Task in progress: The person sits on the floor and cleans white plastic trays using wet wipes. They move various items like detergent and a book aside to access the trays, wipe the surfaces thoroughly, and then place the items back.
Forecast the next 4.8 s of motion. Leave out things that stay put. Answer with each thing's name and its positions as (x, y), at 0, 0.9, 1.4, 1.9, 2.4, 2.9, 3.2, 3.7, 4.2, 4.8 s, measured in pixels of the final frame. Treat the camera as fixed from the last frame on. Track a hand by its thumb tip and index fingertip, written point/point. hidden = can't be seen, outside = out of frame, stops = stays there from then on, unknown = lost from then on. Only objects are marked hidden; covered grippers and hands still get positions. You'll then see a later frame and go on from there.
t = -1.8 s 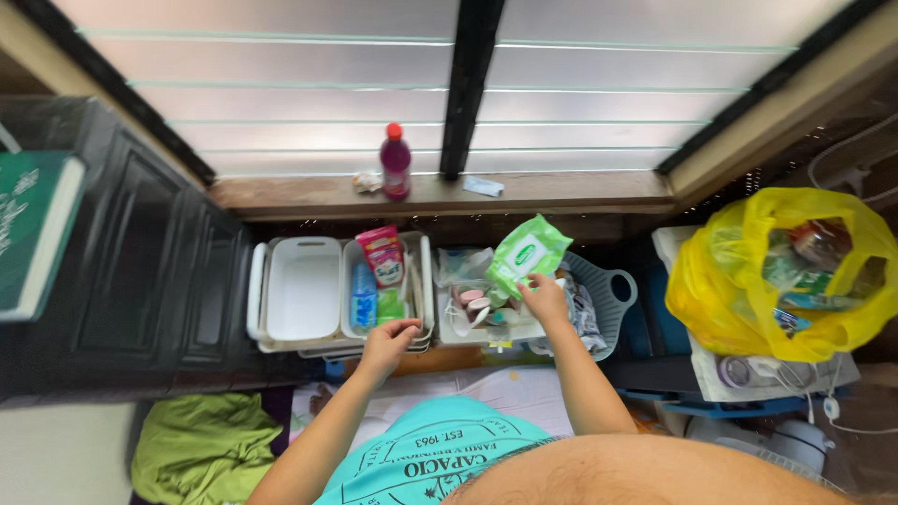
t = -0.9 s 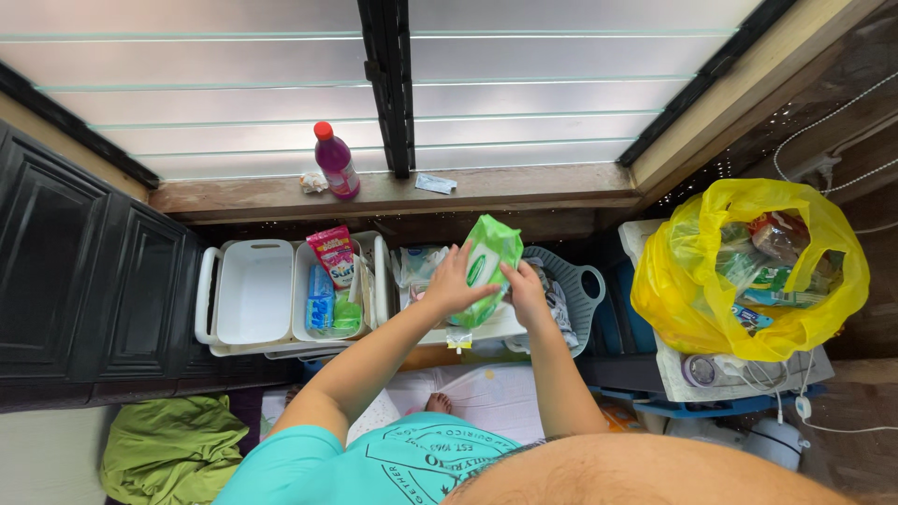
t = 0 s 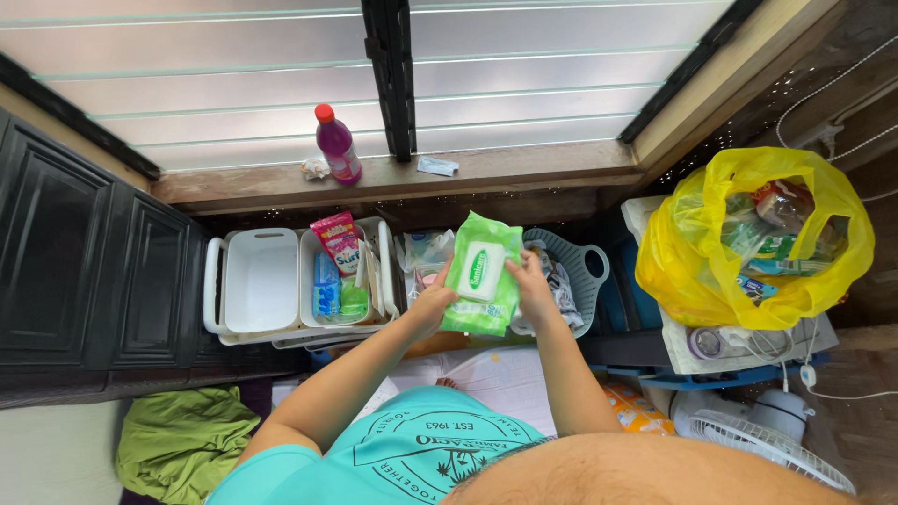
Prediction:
green wet wipes pack: (481, 274) (464, 279) (459, 271) (457, 276) (453, 273) (449, 279) (443, 274) (490, 288) (491, 244) (491, 244)
white wet wipe: hidden hidden (457, 314) (456, 312) (455, 310) (466, 281) (552, 259) (491, 363) (519, 319) (542, 315)
left hand: (456, 299)/(459, 257) (455, 306)/(455, 291) (448, 304)/(432, 274) (441, 318)/(417, 276) (437, 307)/(436, 291) (426, 298)/(431, 293) (417, 283)/(420, 276) (483, 324)/(466, 281) (484, 288)/(478, 247) (499, 283)/(497, 232)
right hand: (508, 259)/(508, 247) (461, 310)/(458, 284) (464, 301)/(466, 294) (452, 302)/(457, 302) (457, 292)/(458, 294) (499, 266)/(489, 266) (599, 253)/(592, 250) (496, 297)/(487, 295) (526, 284)/(507, 272) (556, 299)/(562, 278)

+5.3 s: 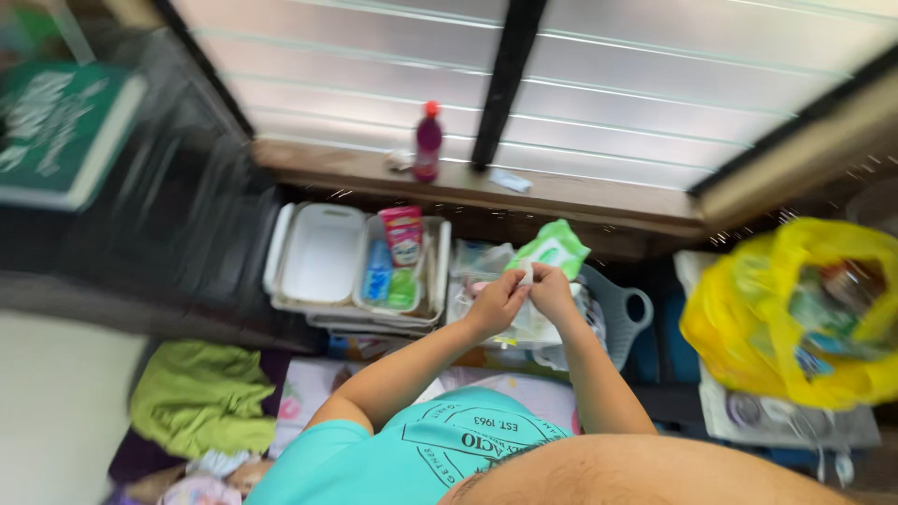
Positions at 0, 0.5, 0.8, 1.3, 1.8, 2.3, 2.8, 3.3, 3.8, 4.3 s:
white wet wipe: (525, 281) (394, 324) (360, 284) (311, 239) (248, 234) (248, 262) (249, 290) (318, 285) (323, 247) hidden
empty white plastic tray: (320, 254) (320, 254) (320, 254) (299, 254) (280, 251) (280, 251) (280, 251) (280, 251) (284, 251) (289, 218)
left hand: (525, 289)/(527, 278) (374, 280)/(388, 288) (310, 286)/(320, 292) (310, 296)/(306, 303) (272, 352)/(269, 342) (264, 347)/(271, 341) (266, 349)/(275, 339) (301, 293)/(308, 295) (289, 278)/(293, 281) (282, 273)/(280, 275)
right hand: (523, 283)/(517, 274) (385, 283)/(384, 296) (367, 259)/(363, 262) (312, 239)/(308, 234) (232, 239)/(232, 229) (244, 202)/(248, 197) (250, 297)/(244, 281) (324, 285)/(323, 277) (334, 249)/(334, 234) (305, 198)/(307, 199)

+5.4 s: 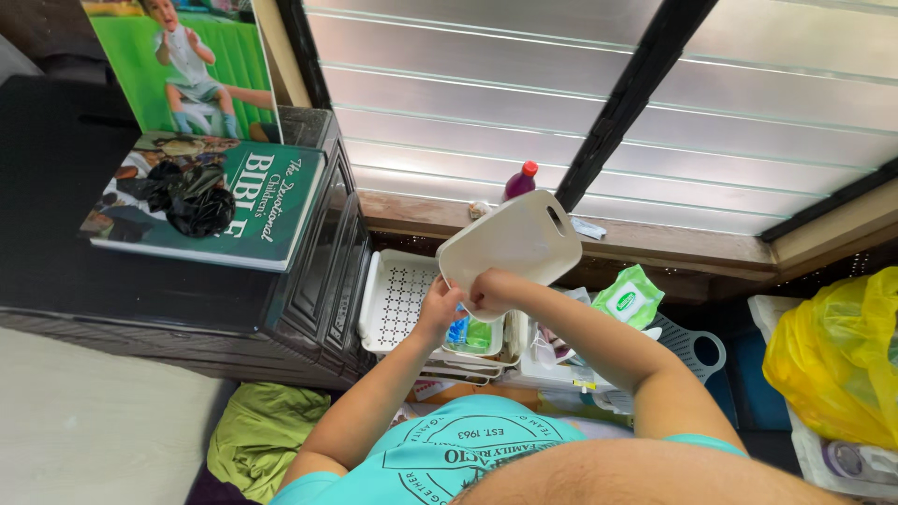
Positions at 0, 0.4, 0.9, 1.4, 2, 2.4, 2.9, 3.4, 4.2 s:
empty white plastic tray: (509, 252) (510, 255) (513, 254) (497, 241) (493, 240) (492, 242) (489, 232) (489, 247) (460, 242)
left hand: (460, 293)/(457, 284) (466, 297)/(463, 284) (473, 305)/(469, 298) (464, 288)/(449, 262) (459, 289)/(437, 259) (456, 297)/(444, 265) (451, 294)/(450, 289) (435, 254)/(424, 245) (457, 291)/(431, 252)
right hand: (478, 308)/(480, 307) (532, 261)/(531, 259) (490, 237)/(497, 225) (514, 225)/(507, 224) (485, 271)/(480, 262) (505, 204)/(496, 191) (455, 300)/(448, 288) (535, 288)/(531, 283) (509, 284)/(500, 273)

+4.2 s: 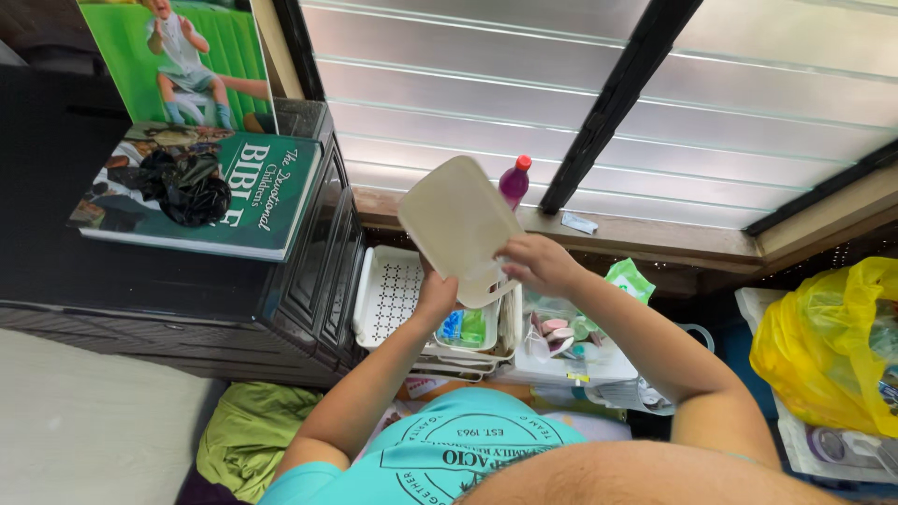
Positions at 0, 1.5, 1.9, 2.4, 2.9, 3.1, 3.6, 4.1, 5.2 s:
white wet wipe: hidden (482, 263) hidden hidden hidden hidden hidden (552, 231) (506, 323)
empty white plastic tray: (460, 229) (490, 190) (481, 227) (484, 231) (483, 246) (483, 254) (499, 276) (435, 234) (410, 286)
left hand: (455, 278)/(429, 241) (449, 238)/(403, 211) (441, 260)/(421, 234) (438, 266)/(422, 233) (429, 249)/(406, 234) (432, 251)/(433, 245) (446, 266)/(430, 258) (400, 247)/(371, 240) (412, 320)/(414, 317)
right hand: (508, 270)/(499, 259) (491, 273)/(485, 260) (520, 268)/(500, 259) (470, 265)/(463, 261) (515, 283)/(497, 277) (547, 282)/(543, 284) (543, 275)/(539, 272) (561, 240)/(549, 232) (514, 318)/(507, 315)

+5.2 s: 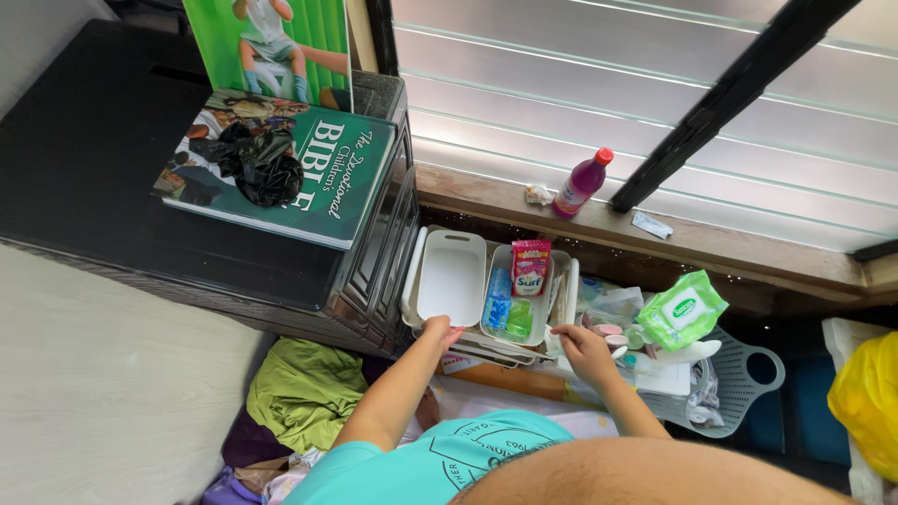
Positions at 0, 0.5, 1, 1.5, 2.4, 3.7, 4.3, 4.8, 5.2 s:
white wet wipe: (553, 341) (550, 351) (552, 353) (577, 388) (585, 395) (692, 322) (693, 368) (759, 376) (727, 361)
pink Surf detergent pouch: (529, 268) (529, 268) (529, 268) (529, 268) (537, 269) (664, 310) (653, 332) (697, 298) (700, 315)
left hand: (451, 316)/(452, 313) (431, 317)/(421, 316) (436, 318)/(428, 321) (507, 249)/(506, 234) (528, 256)/(530, 249) (649, 305)/(646, 301) (633, 316)/(633, 309) (703, 293)/(690, 287) (718, 302)/(708, 293)
right hand: (562, 336)/(555, 332) (560, 347)/(553, 342) (563, 344)/(553, 339) (590, 376)/(580, 365) (596, 388)/(589, 378) (696, 344)/(697, 318) (696, 343)/(677, 324) (794, 363)/(764, 350) (735, 337)/(728, 319)

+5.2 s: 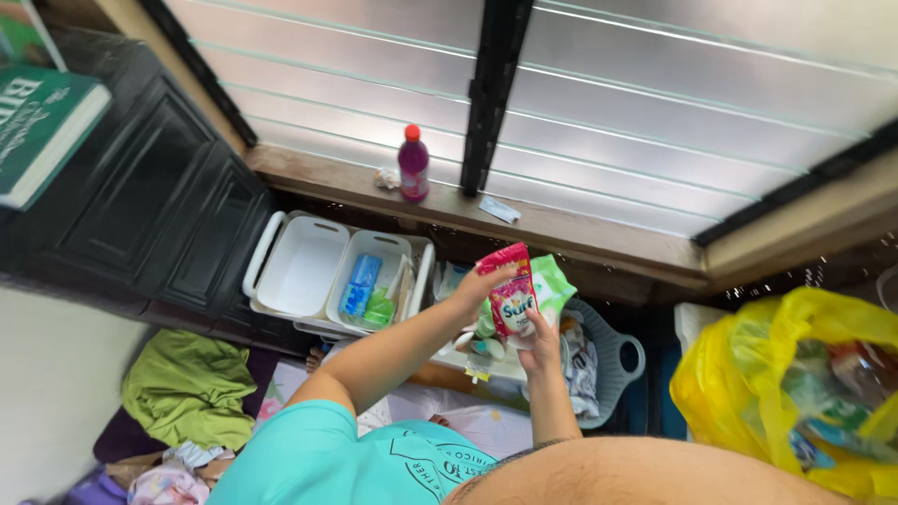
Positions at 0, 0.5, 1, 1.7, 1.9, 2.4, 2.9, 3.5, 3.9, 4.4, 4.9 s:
white wet wipe: (525, 337) (449, 286) (384, 242) (415, 295) (414, 303) (421, 320) (437, 346) (505, 310) (553, 284) (614, 251) (625, 237)
pink Surf detergent pouch: (509, 292) (402, 275) (335, 213) (337, 155) stops
flat beige plastic packet: (406, 290) (406, 290) (406, 290) (406, 290) (406, 290) (406, 290) (396, 287) (413, 301) (440, 308) (577, 225) (592, 198)
left hand: (514, 278)/(514, 270) (389, 262)/(410, 264) (304, 197)/(304, 194) (323, 148)/(330, 152) (327, 180)/(320, 180) (401, 294)/(380, 267) (376, 284)/(374, 284) (373, 295)/(380, 299) (409, 312)/(408, 292) (553, 221)/(550, 217) (570, 201)/(549, 176)
right hand: (530, 313)/(535, 295) (426, 284)/(443, 273) (365, 245)/(377, 234) (422, 277)/(425, 277) (442, 284)/(418, 284) (445, 301)/(427, 302) (440, 318)/(435, 320) (436, 316)/(421, 308) (459, 321)/(462, 310) (602, 229)/(608, 222) (618, 213)/(644, 200)

